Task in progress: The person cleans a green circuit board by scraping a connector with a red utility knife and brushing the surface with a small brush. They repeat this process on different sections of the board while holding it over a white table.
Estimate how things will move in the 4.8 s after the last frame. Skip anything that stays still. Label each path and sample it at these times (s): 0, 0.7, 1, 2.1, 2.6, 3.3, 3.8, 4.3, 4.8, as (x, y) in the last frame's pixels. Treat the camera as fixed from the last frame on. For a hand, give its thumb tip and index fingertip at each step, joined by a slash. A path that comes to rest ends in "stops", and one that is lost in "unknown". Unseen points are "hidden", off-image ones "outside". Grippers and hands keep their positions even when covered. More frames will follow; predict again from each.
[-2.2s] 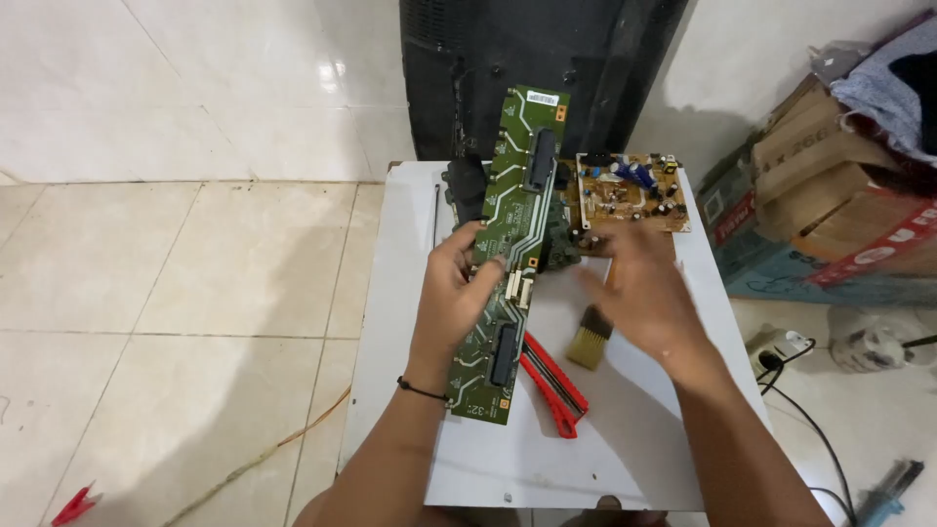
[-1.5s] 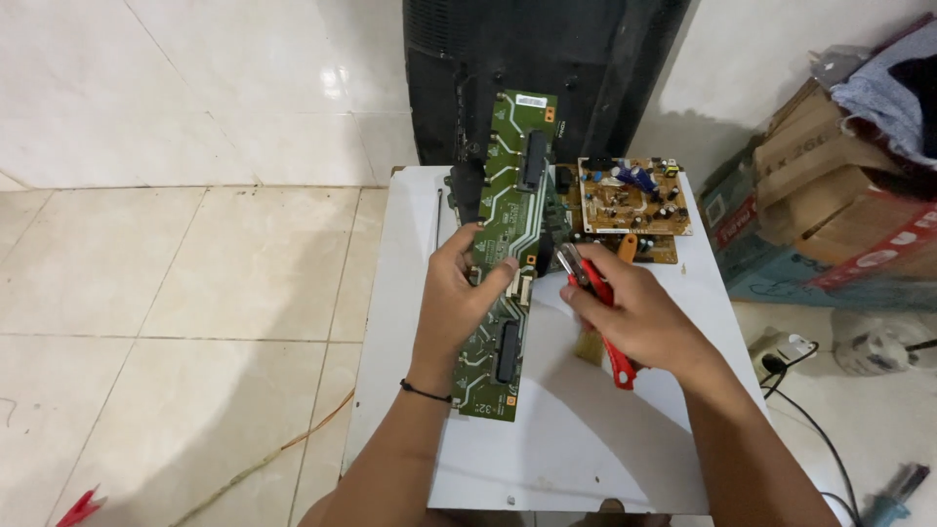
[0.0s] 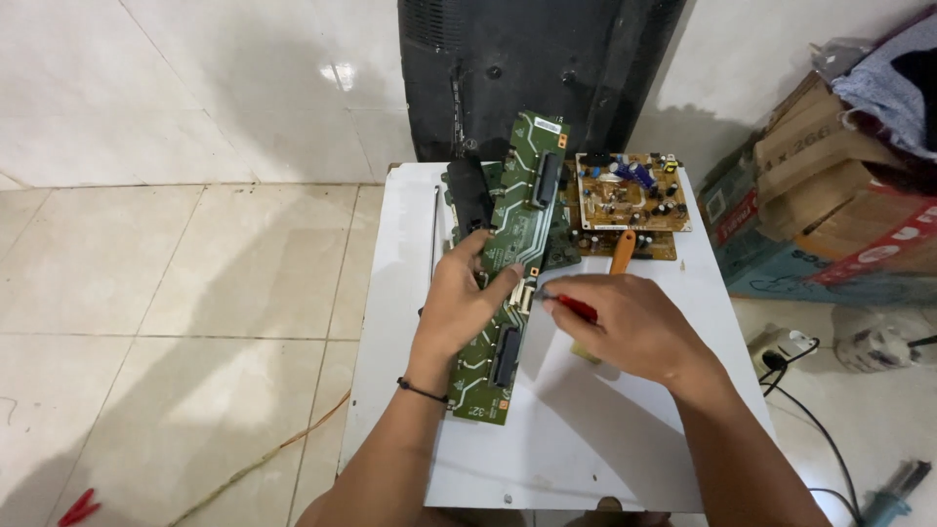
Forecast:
left hand: (518, 267)/(490, 233) (513, 261)/(495, 229) (517, 266)/(505, 236) (519, 261)/(513, 237) (525, 264)/(522, 241) (517, 262)/(516, 242) (522, 264)/(508, 235) stops
right hand: (554, 301)/(544, 302) (559, 303)/(541, 300) (561, 301)/(544, 301) (555, 308)/(540, 313) (562, 306)/(547, 308) (557, 313)/(536, 317) (562, 305)/(541, 305) (564, 307)/(545, 313) (559, 315)/(543, 325)

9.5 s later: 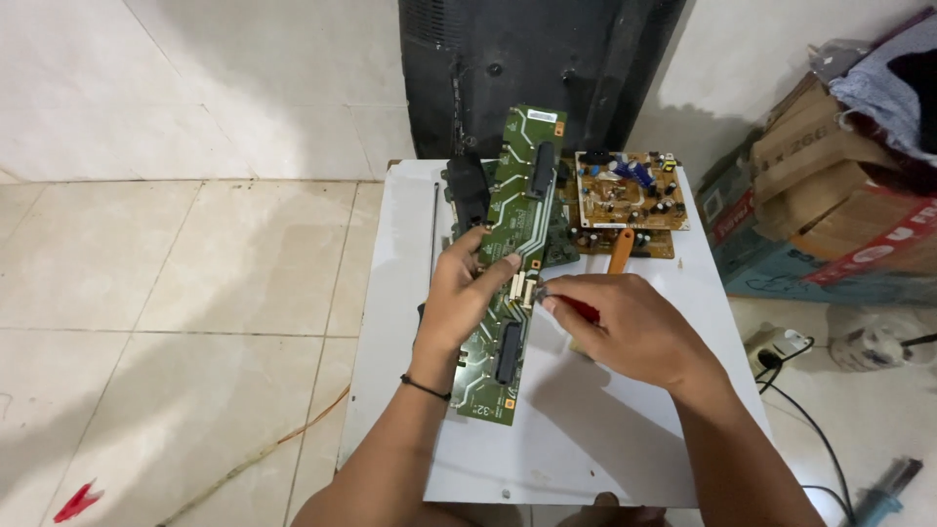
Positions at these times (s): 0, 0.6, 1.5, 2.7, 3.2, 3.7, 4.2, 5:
right hand: (557, 303)/(545, 316) (560, 299)/(544, 300) (561, 306)/(540, 309) (561, 305)/(538, 312) (562, 290)/(542, 294) stops

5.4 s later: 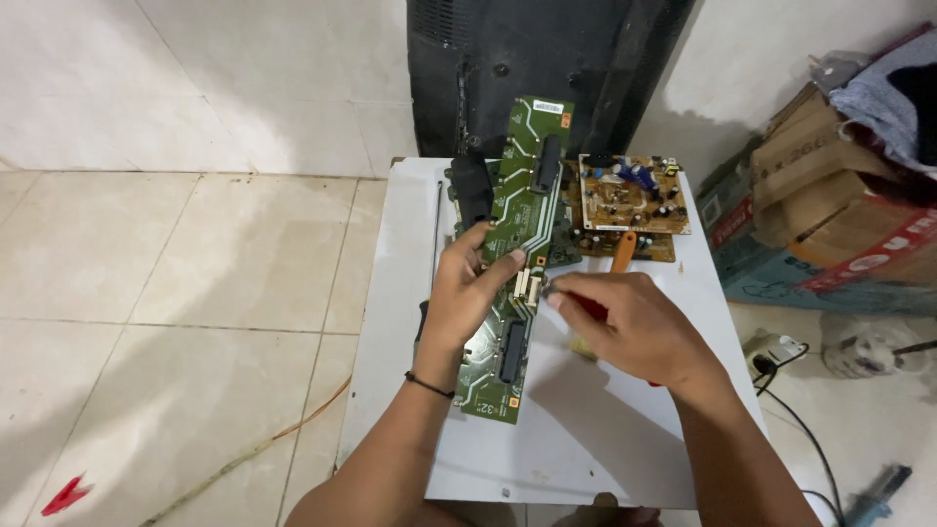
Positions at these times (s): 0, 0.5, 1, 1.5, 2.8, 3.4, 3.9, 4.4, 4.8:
red utility knife: (593, 310) (595, 305) (592, 306) (590, 313) (589, 316) (587, 321) (608, 292) (605, 306) (601, 304)
right hand: (563, 300)/(541, 299) (567, 294)/(550, 295) (565, 296)/(546, 300) (562, 304)/(543, 312) (561, 309)/(550, 322) (557, 314)/(544, 328) (578, 280)/(568, 270) (586, 282)/(566, 257) (580, 303)/(551, 281)

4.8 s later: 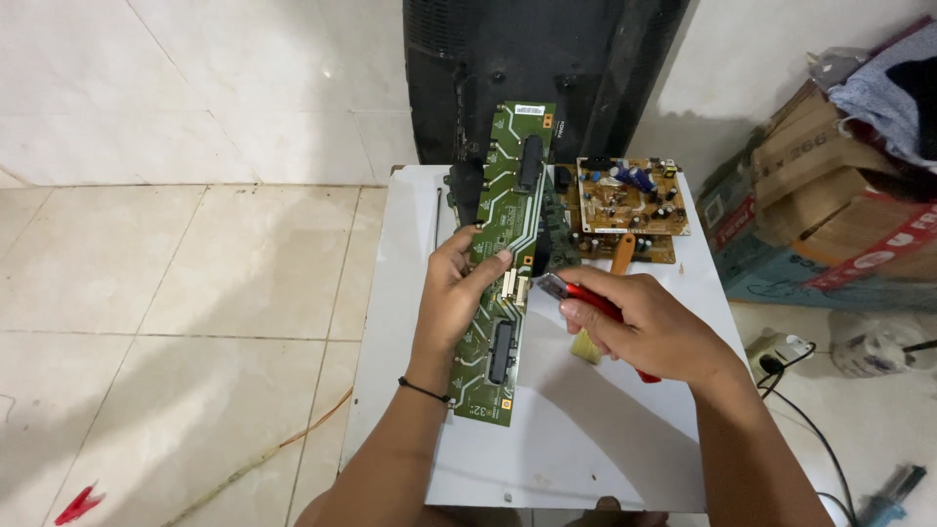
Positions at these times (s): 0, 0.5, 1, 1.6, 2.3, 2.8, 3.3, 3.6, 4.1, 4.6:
right hand: (576, 307)/(548, 285) (566, 311)/(535, 279) (557, 316)/(528, 285) (562, 315)/(533, 283) (568, 309)/(539, 274) (565, 313)/(536, 276) (563, 312)/(532, 276) (564, 313)/(533, 279) (570, 306)/(538, 272) (565, 309)/(536, 280)

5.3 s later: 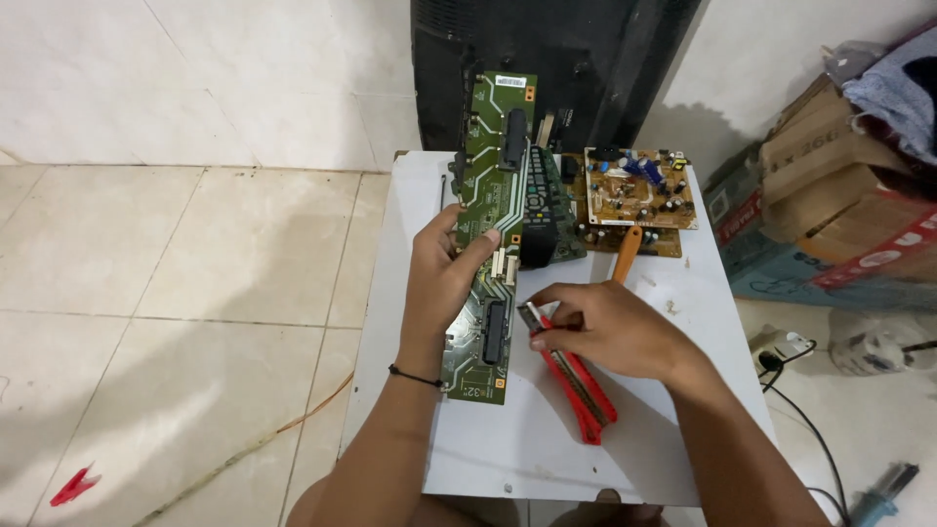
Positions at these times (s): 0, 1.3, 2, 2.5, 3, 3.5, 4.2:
long green circuit board: (490, 234) (518, 272) (516, 271) (524, 273) stops
small brush with orange handle: (622, 266) (622, 244) (595, 282) (606, 257) (621, 248) (635, 245) (599, 281)
left hand: (499, 229)/(495, 209) (517, 247)/(520, 232) (499, 241)/(512, 241) (507, 229)/(514, 228) (513, 230)/(521, 227) (503, 234)/(513, 235) (505, 233)/(518, 233)
right hand: (532, 341)/(530, 310) (606, 247)/(624, 232) (583, 293)/(585, 272) (588, 268)/(592, 253) (606, 245)/(606, 237) (617, 241)/(624, 238) (579, 291)/(580, 281)

